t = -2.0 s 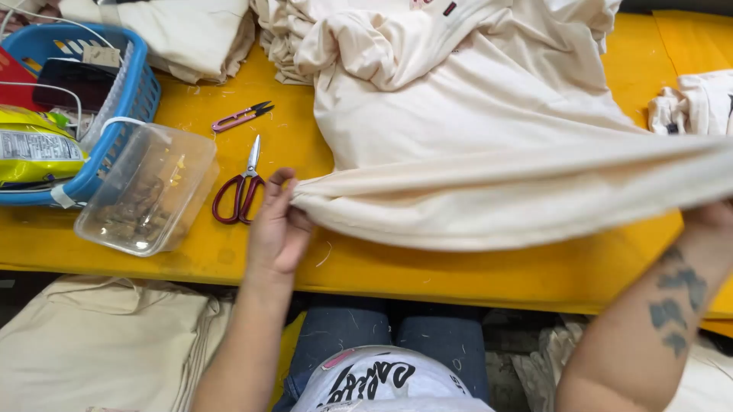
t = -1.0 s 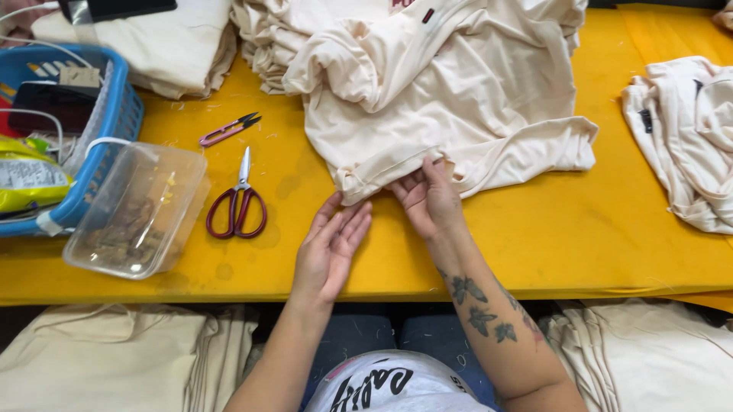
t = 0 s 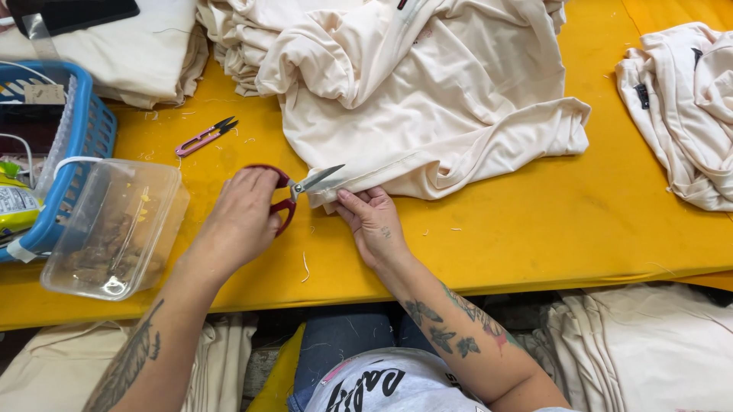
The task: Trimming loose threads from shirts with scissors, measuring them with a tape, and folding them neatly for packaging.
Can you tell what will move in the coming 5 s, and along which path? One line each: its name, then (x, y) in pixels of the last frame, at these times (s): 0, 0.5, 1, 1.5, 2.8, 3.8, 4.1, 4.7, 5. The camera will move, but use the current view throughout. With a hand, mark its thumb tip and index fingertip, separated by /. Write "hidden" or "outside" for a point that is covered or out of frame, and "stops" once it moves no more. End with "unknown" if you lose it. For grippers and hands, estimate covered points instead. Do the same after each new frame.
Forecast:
red-handled scissors: (293, 190) (294, 200) (297, 200) (296, 196) (307, 188) (312, 186) (316, 186) (314, 185) (324, 183)
left hand: (272, 217)/(280, 186) (264, 222)/(275, 195) (265, 218)/(277, 197) (261, 214)/(271, 199) (272, 204)/(285, 186) (278, 203)/(293, 179) (282, 202)/(295, 184) (278, 199)/(291, 184) (292, 198)/(305, 177)
right hand: (337, 193)/(347, 175) (333, 199)/(341, 182) (334, 199)/(341, 184) (344, 186)/(347, 177) (353, 186)/(358, 174) (358, 186)/(364, 174) (357, 187)/(363, 175) (383, 175)/(388, 165) (373, 182)/(380, 170)

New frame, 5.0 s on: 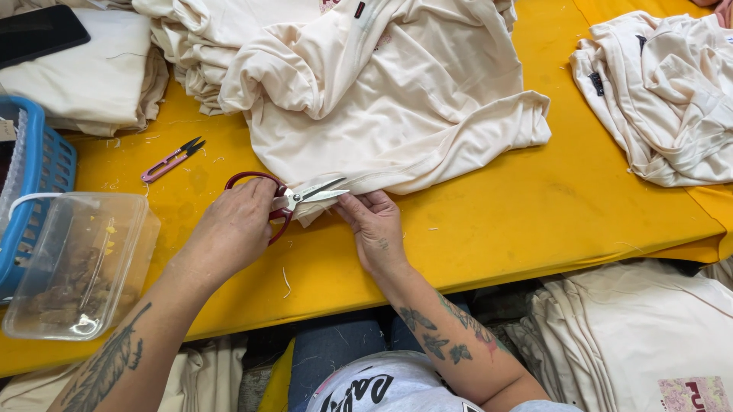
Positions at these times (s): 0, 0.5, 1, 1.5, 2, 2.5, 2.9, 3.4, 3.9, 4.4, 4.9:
red-handled scissors: (290, 200) (290, 200) (294, 199) (303, 195) (301, 191) (293, 201) (294, 202) (298, 199) stops
left hand: (259, 218)/(271, 196) (260, 218)/(269, 205) (266, 223)/(275, 196) (275, 218)/(283, 199) (297, 221)/(292, 202) (283, 223)/(281, 201) (269, 228)/(276, 199) (269, 222)/(281, 197) (296, 222)/(296, 203) (288, 226)/(288, 207) (278, 224)/(289, 198)
right hand: (340, 195)/(346, 182) (335, 196)/(341, 185) (345, 191)/(354, 178) (341, 194)/(349, 182) (341, 195)/(349, 177) (350, 189)/(353, 181) (347, 194)/(356, 181) (345, 195)/(353, 183) (340, 195)/(348, 183) (358, 187)/(364, 177) (358, 188)/(365, 178)

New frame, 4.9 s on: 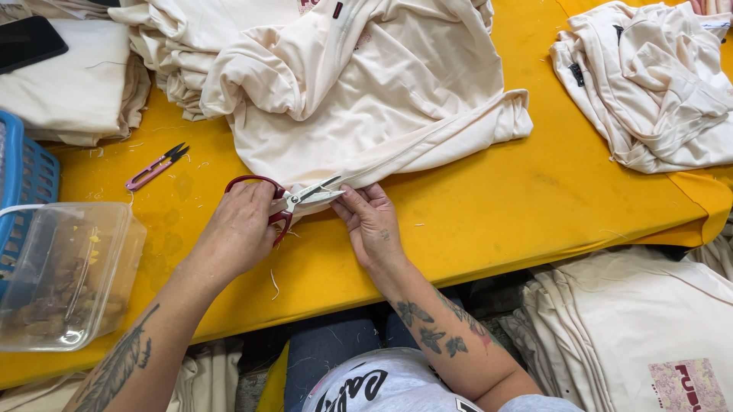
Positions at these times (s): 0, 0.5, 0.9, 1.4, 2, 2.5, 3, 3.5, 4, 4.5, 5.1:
cream T-shirt: (365, 95) (366, 93) (367, 93) (367, 93) (371, 97) (366, 100) (364, 100) (354, 101) (345, 107) stops
red-handled scissors: (289, 200) (295, 197) (293, 198) (297, 196) (304, 213) (204, 211) (193, 197) (161, 172) (328, 210) stops
left hand: (265, 227)/(275, 200) (268, 220)/(276, 200) (261, 216)/(271, 201) (265, 214)/(276, 200) (296, 229)/(293, 213) (205, 235)/(200, 219) (205, 215)/(194, 205) (164, 194)/(147, 188) (311, 241)/(314, 206) (312, 235)/(318, 206) (310, 236)/(316, 214)
right hand: (343, 187)/(350, 177) (340, 190)/(349, 179) (339, 189)/(347, 181) (336, 191)/(346, 181) (383, 178)/(379, 177) (494, 133)/(497, 122) (503, 141)/(492, 130) (480, 147)/(470, 137) (393, 191)/(392, 175) (392, 193)/(390, 179) (389, 194)/(390, 183)

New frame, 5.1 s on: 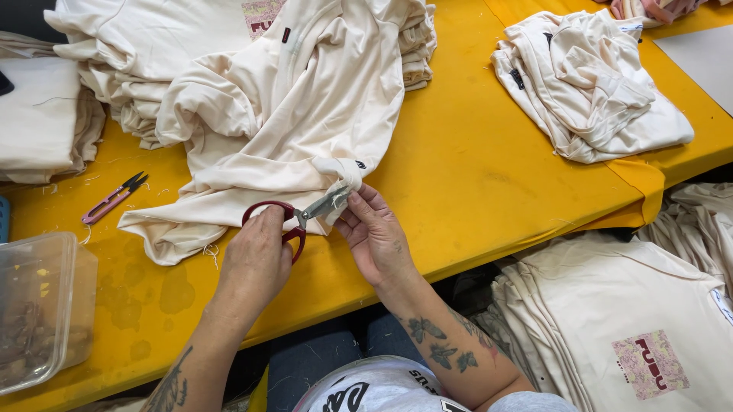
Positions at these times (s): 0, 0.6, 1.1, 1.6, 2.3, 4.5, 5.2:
cream T-shirt: (301, 119) (300, 119) (301, 109) (304, 104) (316, 139) (318, 106) (309, 135)
red-handled scissors: (300, 217) (285, 215) (222, 196) (190, 192) (158, 217) (231, 236) (258, 253)
left hand: (280, 244)/(284, 222) (269, 241)/(267, 206) (220, 228)/(212, 207) (201, 215)/(193, 202) (184, 233)/(159, 224) (247, 238)/(234, 225) (279, 262)/(260, 250)
right hand: (352, 195)/(351, 185) (339, 196)/(339, 186) (430, 133)/(424, 125) (435, 121)/(425, 124) (474, 230)/(473, 209) unknown

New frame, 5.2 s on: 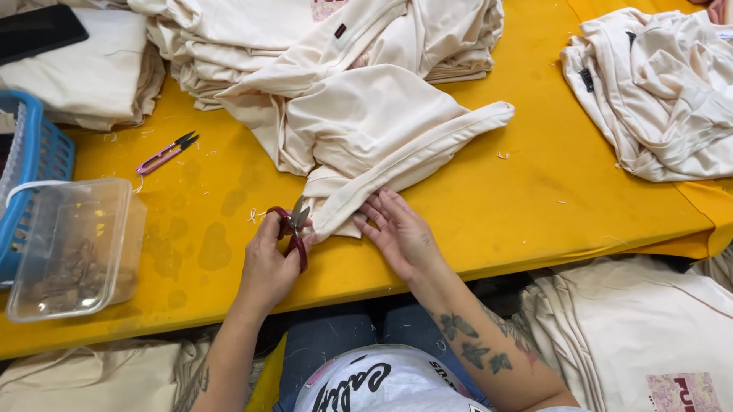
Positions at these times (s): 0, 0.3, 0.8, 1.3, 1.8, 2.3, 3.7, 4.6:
red-handled scissors: (295, 227) (287, 224) (283, 229) (269, 236) (278, 238) (278, 236) (273, 227) (301, 221)
left hand: (314, 238)/(297, 223) (293, 240)/(286, 220) (273, 254)/(275, 222) (258, 262)/(259, 233) (262, 266)/(265, 237) (253, 265)/(261, 242) (257, 255)/(256, 225) (277, 248)/(283, 222)
right hand: (382, 196)/(374, 187) (354, 201)/(354, 198) (342, 210)/(346, 197) (320, 217)/(328, 203) (325, 215)/(332, 202) (322, 219)/(329, 203) (353, 197)/(352, 188) (349, 208)/(358, 191)

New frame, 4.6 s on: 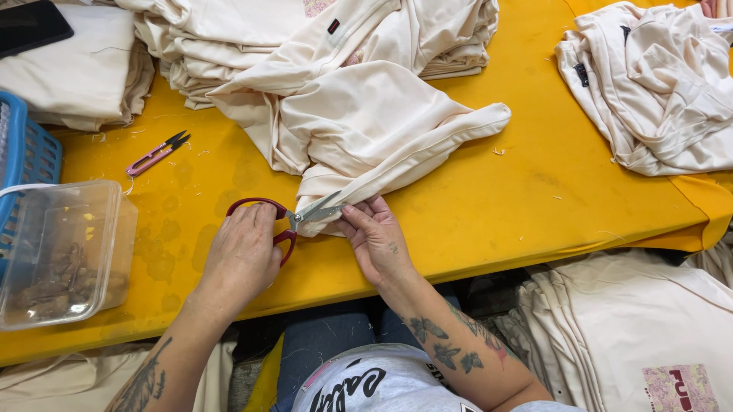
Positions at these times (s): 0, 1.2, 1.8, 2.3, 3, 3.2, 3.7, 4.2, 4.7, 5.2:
red-handled scissors: (293, 220) (300, 221) (314, 210) (324, 206) (322, 206) (330, 200) (339, 198) (336, 199) (354, 189) (352, 191)
left hand: (269, 247)/(275, 221) (274, 245)/(281, 229) (289, 237)/(294, 210) (298, 234)/(302, 211) (295, 230)/(301, 212) (304, 222)/(308, 203) (310, 220)/(314, 206) (308, 219)/(312, 205) (325, 211)/(332, 191) (319, 216)/(325, 200)
right hand: (341, 206)/(350, 188) (342, 212)/(348, 196) (363, 197)/(370, 183) (364, 199)/(371, 185) (384, 183)/(389, 168) (382, 188)/(388, 175) (379, 193)/(386, 179) (402, 177)/(407, 165) (396, 187)/(403, 174) (403, 182)/(407, 171)

